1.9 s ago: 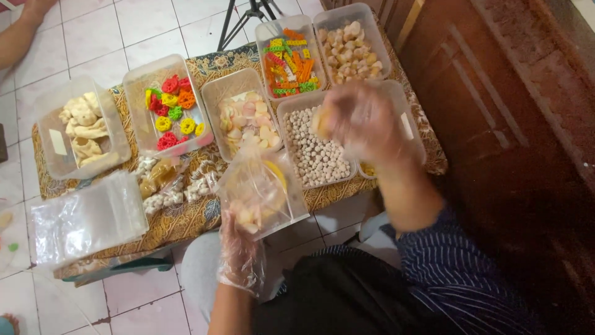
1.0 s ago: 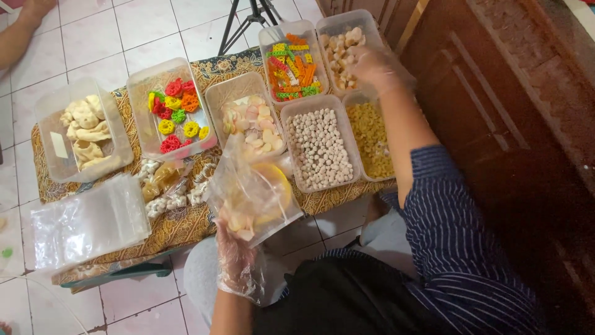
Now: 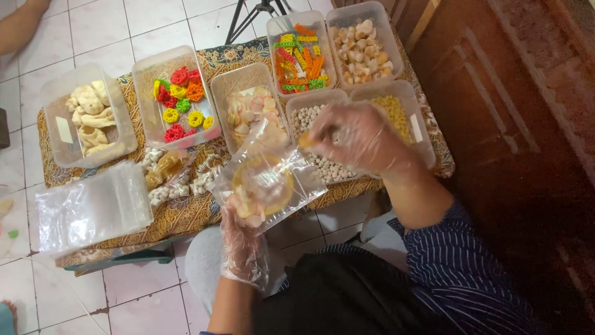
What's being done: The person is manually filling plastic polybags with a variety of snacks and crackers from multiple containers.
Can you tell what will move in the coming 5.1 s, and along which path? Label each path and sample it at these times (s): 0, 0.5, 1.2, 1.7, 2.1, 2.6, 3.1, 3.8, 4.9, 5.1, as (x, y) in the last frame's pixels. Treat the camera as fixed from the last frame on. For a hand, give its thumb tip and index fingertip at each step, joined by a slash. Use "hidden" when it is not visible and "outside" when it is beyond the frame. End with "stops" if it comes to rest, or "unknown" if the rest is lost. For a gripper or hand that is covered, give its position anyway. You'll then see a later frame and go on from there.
clear polybag of mixed snacks: (265, 181) (265, 183) (266, 182) (266, 185) (266, 181) (267, 182) (264, 190) (263, 184) (167, 212) (152, 214)
left hand: (227, 200)/(238, 194) (226, 205)/(239, 188) (226, 202)/(241, 184) (227, 200)/(237, 190) (230, 202)/(241, 188) (230, 201)/(241, 189) (228, 204)/(234, 194) (224, 206)/(237, 193) (153, 207)/(167, 187) (143, 251)/(167, 225)
right hand: (311, 146)/(309, 143) (356, 42)/(357, 32) (326, 78)/(327, 67) (312, 114)/(313, 103) (365, 71)/(361, 61) (333, 76)/(340, 69) (309, 150)/(317, 146) (358, 78)/(365, 79) (220, 150)/(218, 133) (196, 119)/(186, 95)

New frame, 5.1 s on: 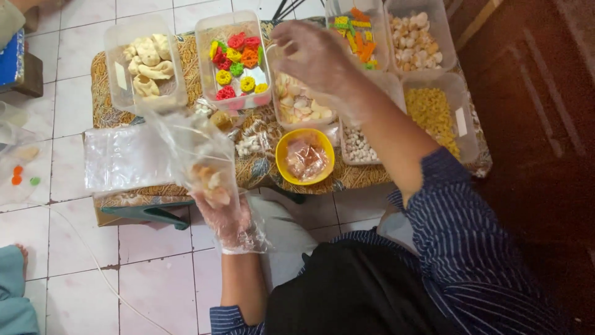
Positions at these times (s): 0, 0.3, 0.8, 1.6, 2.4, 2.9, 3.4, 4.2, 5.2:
clear polybag of mixed snacks: (203, 160) (200, 161) (201, 161) (201, 159) (214, 154) (208, 155) (218, 148) (241, 147) (254, 140)
yellow flower-shaped cracker: (247, 84) hidden hidden (206, 161) (227, 157) (216, 164) (226, 161) (239, 152) (244, 154)
red flower-shaped cracker: hidden hidden hidden hidden (217, 102) (221, 162) (233, 155) (253, 155) (265, 150)
green flower-shaped cracker: (236, 69) hidden hidden hidden hidden hidden hidden (239, 133) (241, 140)
left hand: (193, 193)/(212, 175) (187, 190)/(196, 172) (181, 197)/(190, 175) (219, 188)/(191, 181) (184, 196)/(188, 170) (177, 203)/(193, 167) (184, 193)/(197, 166) (214, 174)/(228, 157) (228, 165)/(238, 145)
right hand: (274, 65)/(270, 40) (255, 87)/(240, 68) (235, 77)/(239, 67) (223, 97)/(211, 82) (218, 102)/(221, 94) (249, 57)/(224, 50) (220, 68)/(217, 61) (330, 104)/(322, 96) (353, 52)/(355, 35)

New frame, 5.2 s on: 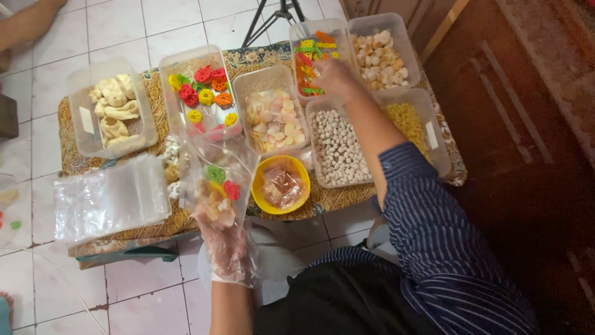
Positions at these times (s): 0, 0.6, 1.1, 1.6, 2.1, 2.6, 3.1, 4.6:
clear polybag of mixed snacks: (219, 181) (220, 179) (220, 166) (230, 176) (247, 179) (241, 178) (241, 179) (267, 186)
yellow flower-shaped cracker: (217, 189) (219, 189) (218, 175) (227, 181) hidden hidden hidden hidden
red flower-shaped cracker: (232, 190) (232, 192) (231, 179) (242, 183) (264, 184) (255, 187) (254, 187) (280, 193)
green flower-shaped cracker: (215, 174) (217, 174) (216, 161) (227, 166) (252, 168) (244, 170) (243, 170) (273, 175)
red lattice stick cracker: hidden hidden hidden (312, 43) (312, 123) hidden hidden hidden
left hand: (190, 214)/(205, 186) (197, 210)/(213, 185) (198, 159)/(216, 139) (201, 198)/(216, 180) (212, 206)/(229, 188) (208, 205)/(227, 188) (210, 202)/(225, 190) (225, 196)/(234, 183)
right hand: (313, 82)/(315, 65) (321, 62)/(316, 60) (314, 63)/(312, 45) (316, 51)/(313, 46) (324, 119)/(321, 112) (335, 70)/(335, 73) (341, 82)/(336, 73) (311, 152)/(314, 146)

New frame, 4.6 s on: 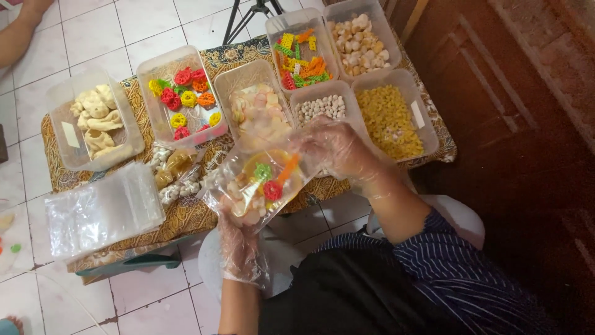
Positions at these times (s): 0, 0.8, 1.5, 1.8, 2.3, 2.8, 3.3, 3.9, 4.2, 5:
clear polybag of mixed snacks: (258, 184) (243, 177) (254, 179) (257, 182) (256, 186) (258, 181) (166, 234) (140, 239) (170, 198) (278, 188)
red flower-shaped cracker: (272, 190) (256, 185) (272, 183) (275, 186) (271, 200) (268, 201) (241, 206) (208, 211) (189, 214) (290, 205)
green flower-shaped cracker: (263, 172) (245, 166) (262, 167) (265, 169) (260, 181) (259, 186) (208, 209) (146, 237) hidden hidden
orange lattice stick cracker: (289, 167) (268, 167) (289, 166) (289, 167) (283, 188) (273, 191) hidden hidden hidden hidden
orange lattice cracker pieces: hidden hidden (310, 125) (302, 139) (305, 164) (253, 189) (167, 231) (163, 224) (161, 220) (274, 194)
large cream dumpling cracker: hidden hidden hidden hidden hidden hidden hidden hidden (62, 118) (313, 172)
left hand: (216, 198)/(225, 185) (209, 203)/(224, 187) (220, 196)/(231, 184) (218, 199)/(233, 183) (212, 206)/(232, 180) (224, 219)/(249, 185) (182, 237)/(192, 228) (163, 265)/(177, 236) (152, 252)/(168, 215) (237, 207)/(242, 198)
right hand: (295, 145)/(297, 138) (313, 76)/(313, 69) (308, 129)/(307, 121) (302, 143)/(301, 145) (293, 177)/(289, 170) (268, 153)/(249, 164) (159, 151)/(149, 140) (113, 148)/(106, 146) (80, 140)/(67, 130) (320, 185)/(324, 170)

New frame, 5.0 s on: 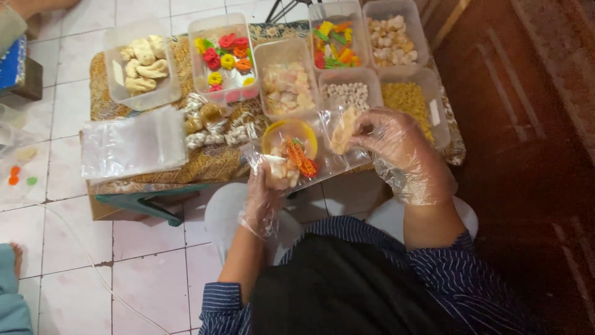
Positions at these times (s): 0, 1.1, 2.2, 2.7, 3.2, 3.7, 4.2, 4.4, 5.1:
clear polybag of mixed snacks: (302, 152) (318, 177) (218, 163) (257, 172) (267, 177) (252, 188) (188, 176) (173, 179) (257, 164)
red flower-shaped cracker: (310, 169) (325, 199) hidden hidden hidden hidden hidden hidden hidden
orange lattice cracker pieces: (297, 156) (312, 177) hidden hidden hidden hidden hidden hidden hidden
large cream dumpling cracker: (343, 129) (326, 174) (217, 173) (257, 174) (273, 178) (257, 190) hidden hidden hidden
small packet of white puffs: hidden hidden hidden (310, 140) (301, 183) (277, 195) (273, 185) (271, 182) (267, 170)
left hand: (263, 160)/(267, 155) (289, 180)/(282, 159) (189, 205)/(202, 191) (219, 187)/(203, 178) (230, 191)/(218, 173) (217, 193)/(217, 171) (183, 210)/(206, 186) (182, 213)/(191, 197) (209, 195)/(221, 181)
right hand: (347, 142)/(353, 130) (352, 187)/(332, 173) (251, 125)/(227, 126) (324, 143)/(323, 126) (320, 178)/(305, 170) (279, 186)/(277, 178) (211, 111)/(203, 102) (220, 113)/(212, 107) (310, 139)/(303, 123)

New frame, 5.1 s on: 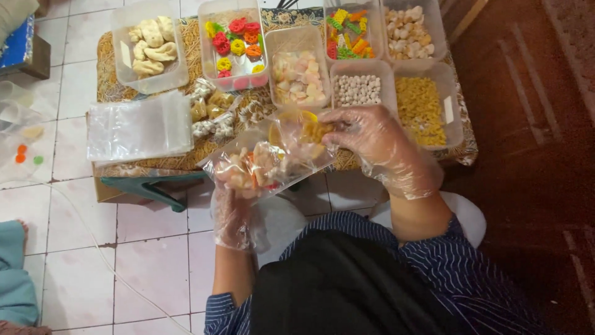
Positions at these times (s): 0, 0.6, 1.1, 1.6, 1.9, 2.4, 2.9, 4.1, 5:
clear polybag of mixed snacks: (268, 158) (287, 193) (269, 232) (250, 210) (248, 201) (272, 206) (270, 212) (266, 192) (278, 205)
small packet of white puffs: (277, 165) (308, 192) hidden hidden hidden hidden hidden hidden hidden
small packet of brown seasoning: (311, 133) (312, 172) (283, 192) (253, 211) (255, 195) (287, 199) hidden hidden hidden
small clear sachet of chili powder: hidden hidden hidden hidden (300, 133) (300, 182) (289, 206) (266, 189) (281, 193)
left hand: (218, 187)/(230, 173) (259, 207)/(259, 180) (242, 248)/(250, 224) (215, 241)/(227, 204) (223, 230)/(230, 212) (248, 225)/(241, 201) (243, 215)/(247, 192) (234, 217)/(244, 189) (258, 230)/(249, 199)
right hand: (324, 136)/(318, 119) (312, 177)/(303, 173) (306, 240)/(296, 232) (291, 144)/(295, 132) (300, 134)/(294, 130) (305, 185)/(305, 182) (306, 217)/(286, 212) (322, 163)/(333, 155) (325, 198)/(308, 200)

